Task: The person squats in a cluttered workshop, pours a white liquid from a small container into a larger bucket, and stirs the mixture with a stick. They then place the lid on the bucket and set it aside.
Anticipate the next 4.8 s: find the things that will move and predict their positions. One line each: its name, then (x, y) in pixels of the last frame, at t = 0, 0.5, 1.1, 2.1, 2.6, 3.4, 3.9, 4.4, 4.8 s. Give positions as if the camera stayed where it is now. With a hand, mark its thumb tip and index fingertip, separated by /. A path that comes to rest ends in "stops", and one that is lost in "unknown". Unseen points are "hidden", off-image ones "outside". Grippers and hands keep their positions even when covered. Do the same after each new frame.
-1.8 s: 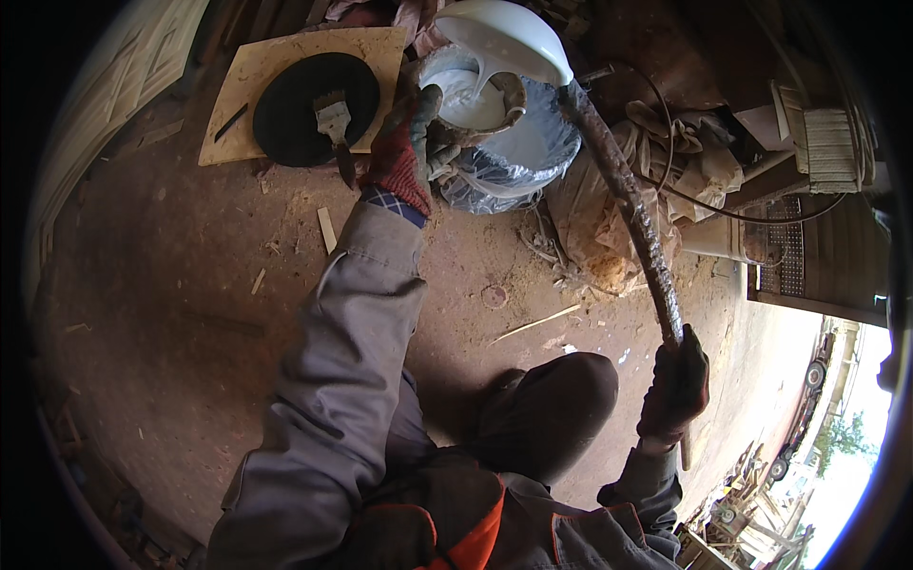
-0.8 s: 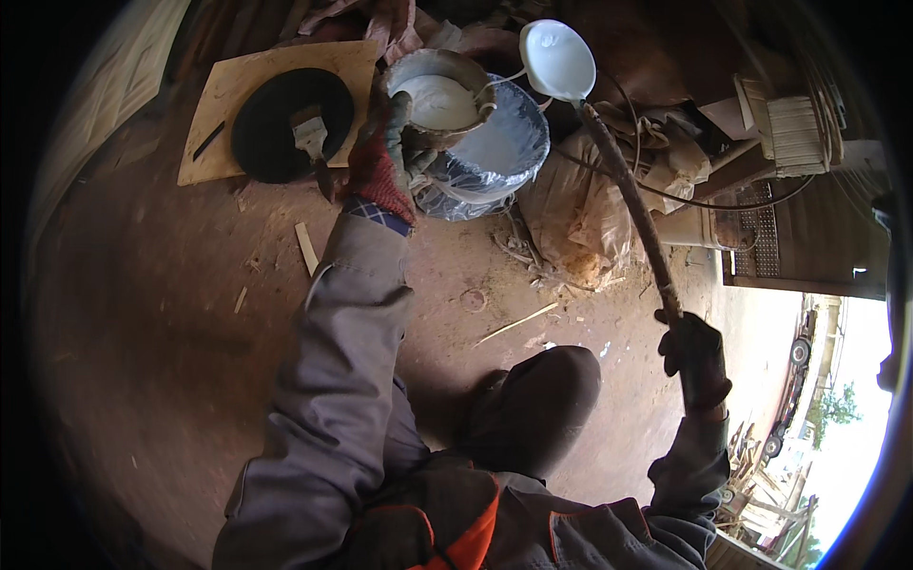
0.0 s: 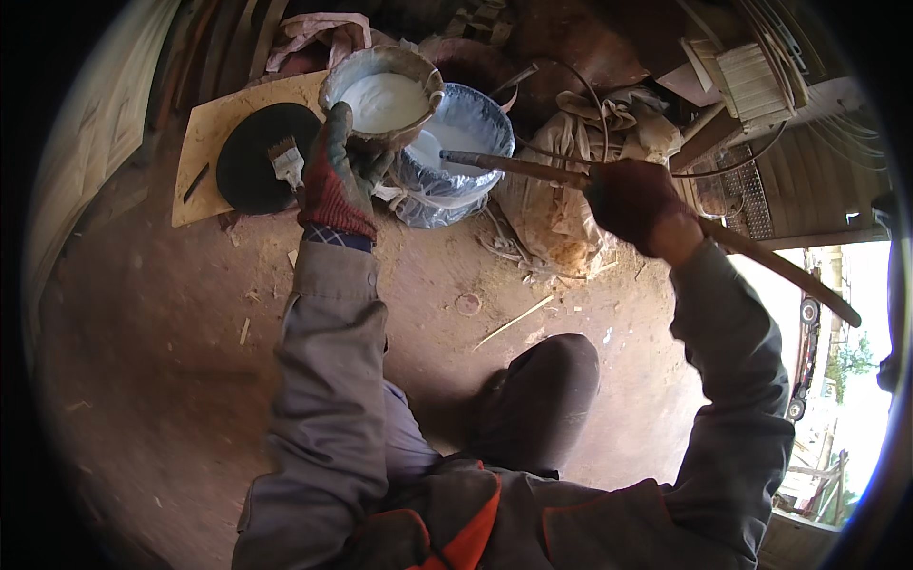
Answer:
long-handled ladle: (559, 175) (568, 173) (570, 202) (599, 123) (612, 122) (647, 93) (667, 92) (657, 100) (637, 116)
small crusted glue bowl: (382, 98) (377, 98) (372, 91) (421, 113) (419, 111) (422, 113) stops
left hand: (336, 108)/(350, 111) (332, 109)/(343, 110) (331, 108)/(337, 107) (390, 117)/(386, 116) (388, 118)/(389, 120) (394, 120)/(393, 120) stops
right hand: (599, 197)/(602, 194) (632, 189)/(647, 210) (663, 293)/(659, 311) (711, 291)/(717, 258) (710, 297)/(718, 265) (733, 300)/(743, 272) (741, 301)/(751, 275) (734, 306)/(745, 276) (722, 308)/(732, 278)

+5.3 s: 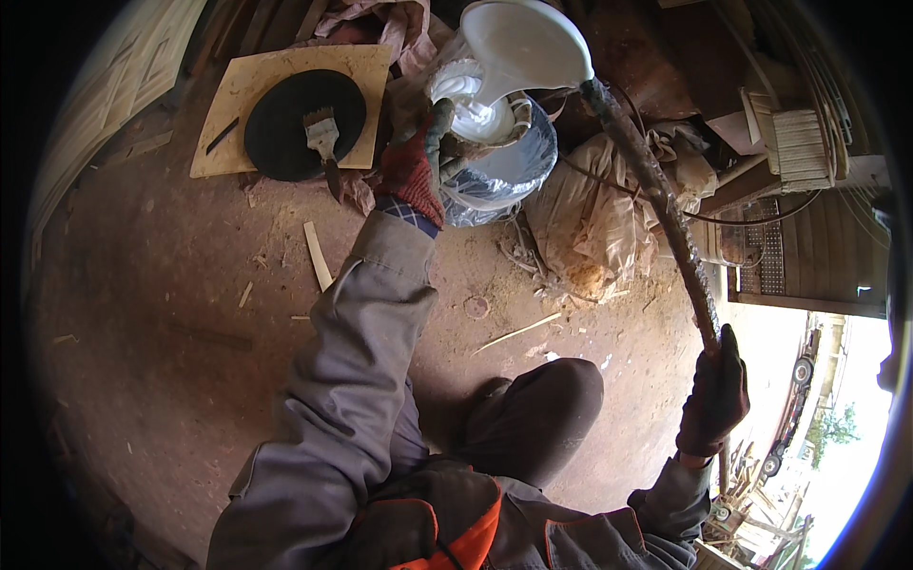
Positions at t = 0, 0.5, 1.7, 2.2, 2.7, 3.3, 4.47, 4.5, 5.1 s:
long-handled ladle: (648, 171) (654, 168) (571, 227) (564, 227) (553, 230) (562, 216) (568, 221) (569, 221) (592, 217)
small crusted glue bowl: (476, 110) (476, 110) (443, 101) (449, 103) (425, 103) (427, 111) (216, 257) (222, 266) (265, 296)
left hand: (441, 104)/(443, 112) (443, 107)/(442, 108) (398, 99)/(402, 103) (404, 102)/(403, 104) (379, 94)/(379, 102) (387, 103)/(380, 107) (184, 290)/(198, 269) (192, 298)/(205, 282) (257, 316)/(262, 307)
right hand: (713, 357)/(729, 327) (715, 355)/(732, 325) (608, 341)/(620, 322) (596, 346)/(608, 322) (582, 344)/(591, 322) (593, 334)/(604, 311) (612, 339)/(619, 315) (613, 340)/(621, 315) (633, 341)/(641, 319)

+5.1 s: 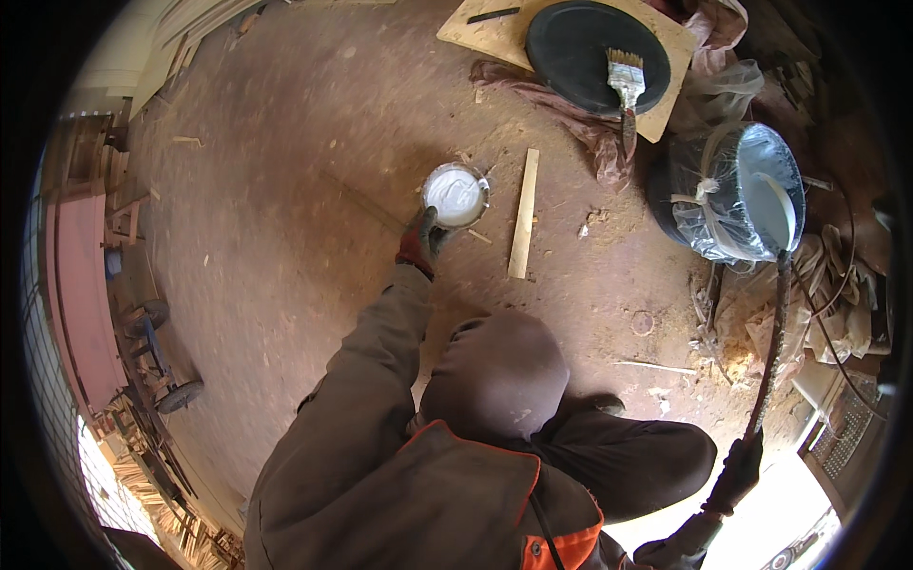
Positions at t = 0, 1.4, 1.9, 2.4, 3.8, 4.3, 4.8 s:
long-handled ladle: (780, 311) (770, 317) (761, 309) (759, 305) (771, 314) (767, 306) (764, 302)
flat wooden scraping stick: (364, 204) (473, 258) (750, 215) (740, 181) (721, 156) (703, 149) (712, 163)
left hand: (428, 209)/(435, 201) (445, 277)/(453, 255) (703, 226)/(720, 195) (714, 189)/(742, 177) (725, 165)/(738, 165) (711, 159)/(729, 160) (722, 171)/(735, 170)
right hand: (743, 443)/(758, 428) (730, 446)/(745, 430) (723, 433)/(737, 415) (729, 427)/(739, 410) (741, 434)/(746, 415) (742, 421)/(745, 403) (740, 418)/(747, 401)

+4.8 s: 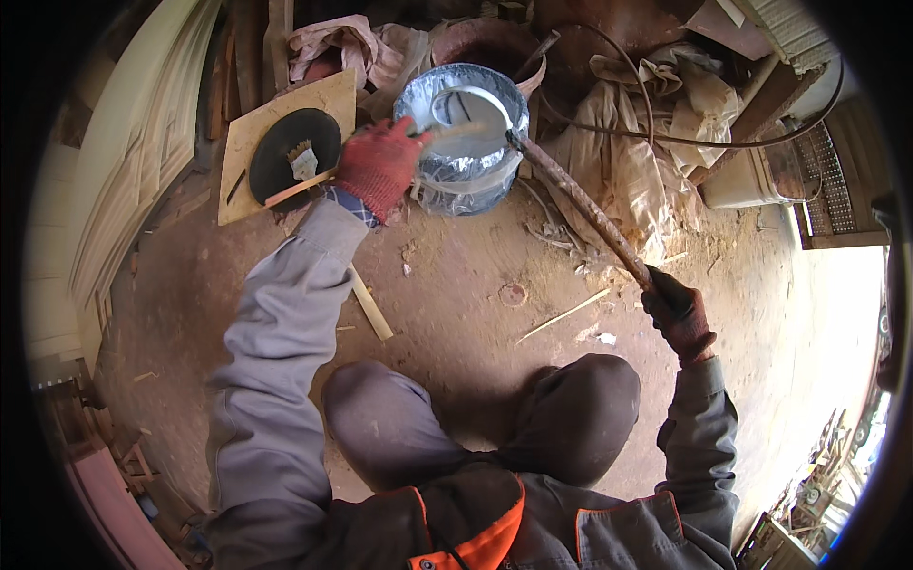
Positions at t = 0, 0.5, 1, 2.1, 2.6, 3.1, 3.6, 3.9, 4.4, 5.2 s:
long-handled ladle: (568, 187) (567, 186) (568, 180) (572, 169) (574, 169) (575, 159) (569, 153) (567, 151) (565, 150) (567, 166)
flat wooden scraping stick: (375, 160) (372, 156) (378, 161) (384, 159) (387, 162) (383, 165) (406, 168) (394, 171) (400, 160) (400, 171)
left hand: (406, 149)/(423, 134) (401, 144)/(410, 134) (405, 148)/(422, 129) (410, 143)/(425, 126) (416, 141)/(425, 126) (411, 141)/(420, 125) (443, 154)/(449, 129) (415, 155)/(423, 128) (430, 138)/(432, 133) (426, 155)/(433, 136)
right hand: (645, 293)/(645, 273) (646, 302)/(647, 276) (646, 310)/(650, 280) (645, 310)/(654, 277) (647, 315)/(655, 282) (650, 310)/(652, 282) (646, 303)/(646, 274) stops

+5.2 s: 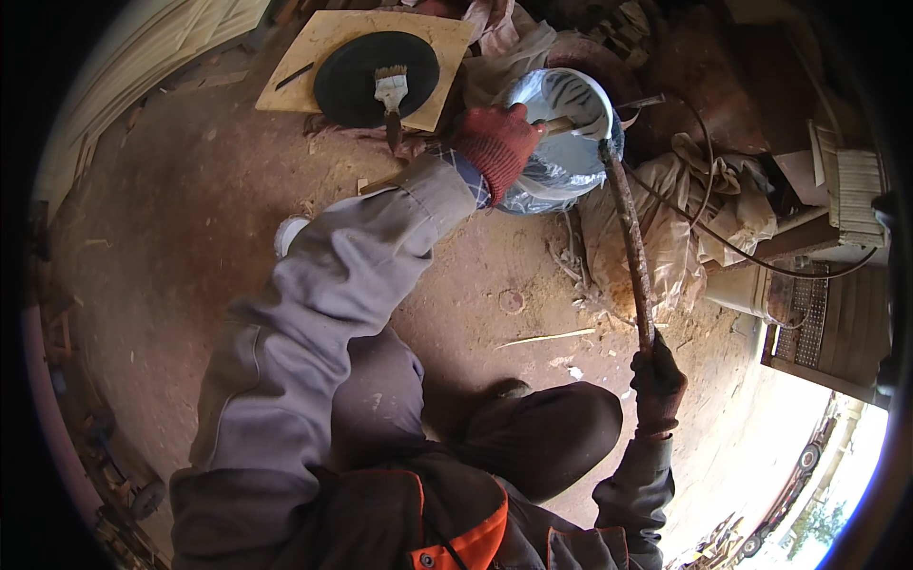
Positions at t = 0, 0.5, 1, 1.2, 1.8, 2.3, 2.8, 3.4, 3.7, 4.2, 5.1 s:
long-handled ladle: (628, 214) (625, 219) (644, 206) (637, 214) (632, 212) (626, 206) (639, 217) (624, 226) (629, 233) (644, 223) (612, 239)
flat wooden scraping stick: (485, 144) (479, 145) (473, 147) (482, 140) (485, 131) (525, 146) (512, 142) (499, 126) (500, 121) (485, 132) (489, 120)
left hand: (520, 142)/(532, 129) (524, 139)/(528, 129) (513, 137)/(523, 129) (533, 134)/(541, 121) (540, 115)/(529, 104) (550, 155)/(554, 128) (513, 170)/(522, 141) (511, 148)/(531, 112) (515, 140)/(520, 105) (509, 143)/(490, 121) (515, 126)/(495, 112)
right hand: (643, 352)/(650, 331) (643, 355)/(654, 332) (651, 353)/(663, 331) (650, 355)/(658, 331) (642, 358)/(654, 334) (634, 352)/(653, 326) (644, 355)/(667, 332) (644, 364)/(664, 344) (643, 367)/(662, 349) (644, 364)/(652, 347) (627, 367)/(638, 350)

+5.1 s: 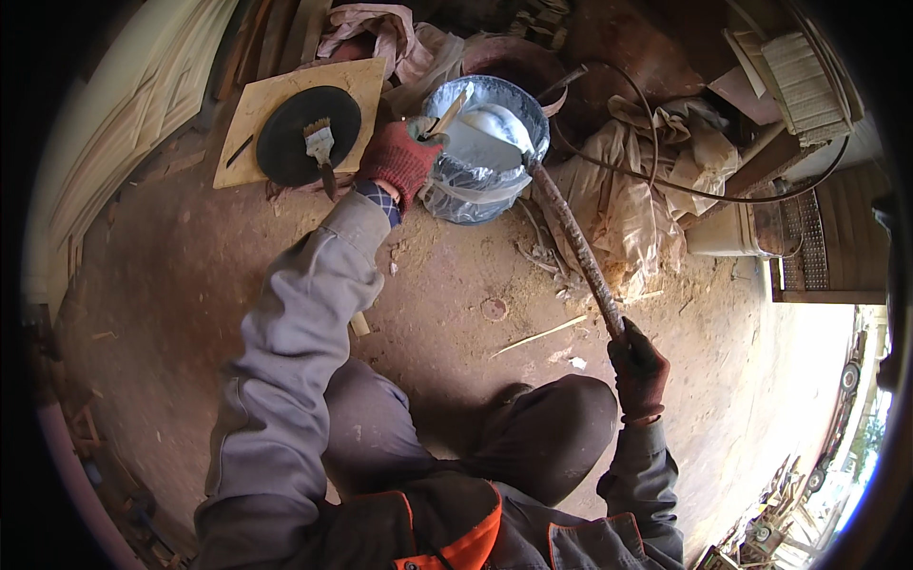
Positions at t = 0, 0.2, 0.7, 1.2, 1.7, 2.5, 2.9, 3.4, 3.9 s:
long-handled ladle: (568, 222) (585, 211) (574, 216) (571, 221) (576, 211) (583, 195) (569, 210) (580, 200) (578, 201)
flat wooden scraping stick: (417, 144) (416, 148) (448, 159) (410, 146) (432, 155) (413, 135) (408, 143) (408, 145) (416, 143)
left hand: (441, 142)/(422, 134) (446, 144)/(430, 134) (455, 172)/(465, 140) (430, 157)/(426, 126) (445, 164)/(457, 131) (437, 140)/(425, 113) (427, 149)/(429, 120) (433, 143)/(415, 133) (439, 130)/(432, 130)
right hand: (616, 345)/(624, 325) (616, 342)/(627, 321) (614, 338)/(626, 316) (616, 346)/(629, 323) (627, 334)/(642, 315) stops

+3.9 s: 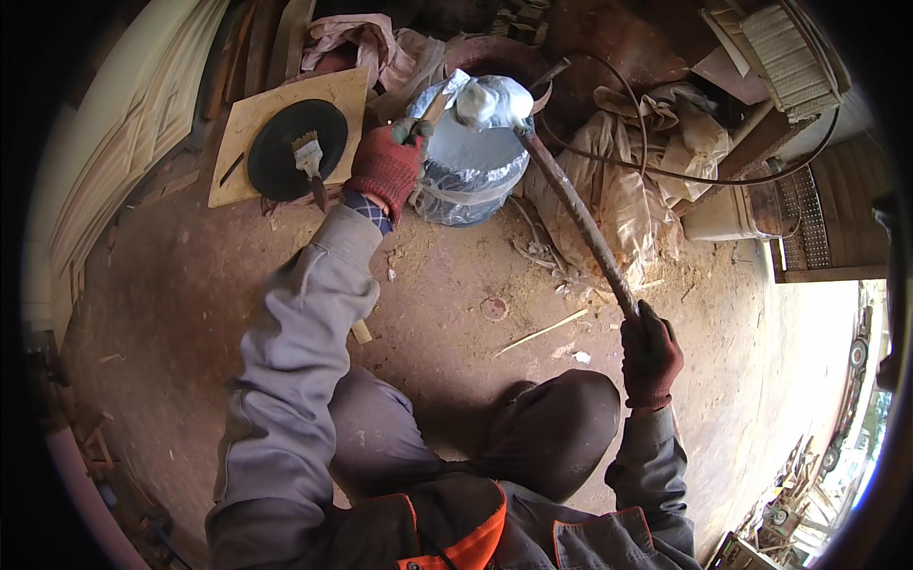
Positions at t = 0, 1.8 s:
flat wooden scraping stick: (402, 150) (433, 161)
left hand: (424, 135)/(418, 135) (451, 159)/(438, 147)
right hand: (628, 325)/(643, 306) (630, 300)/(640, 280)

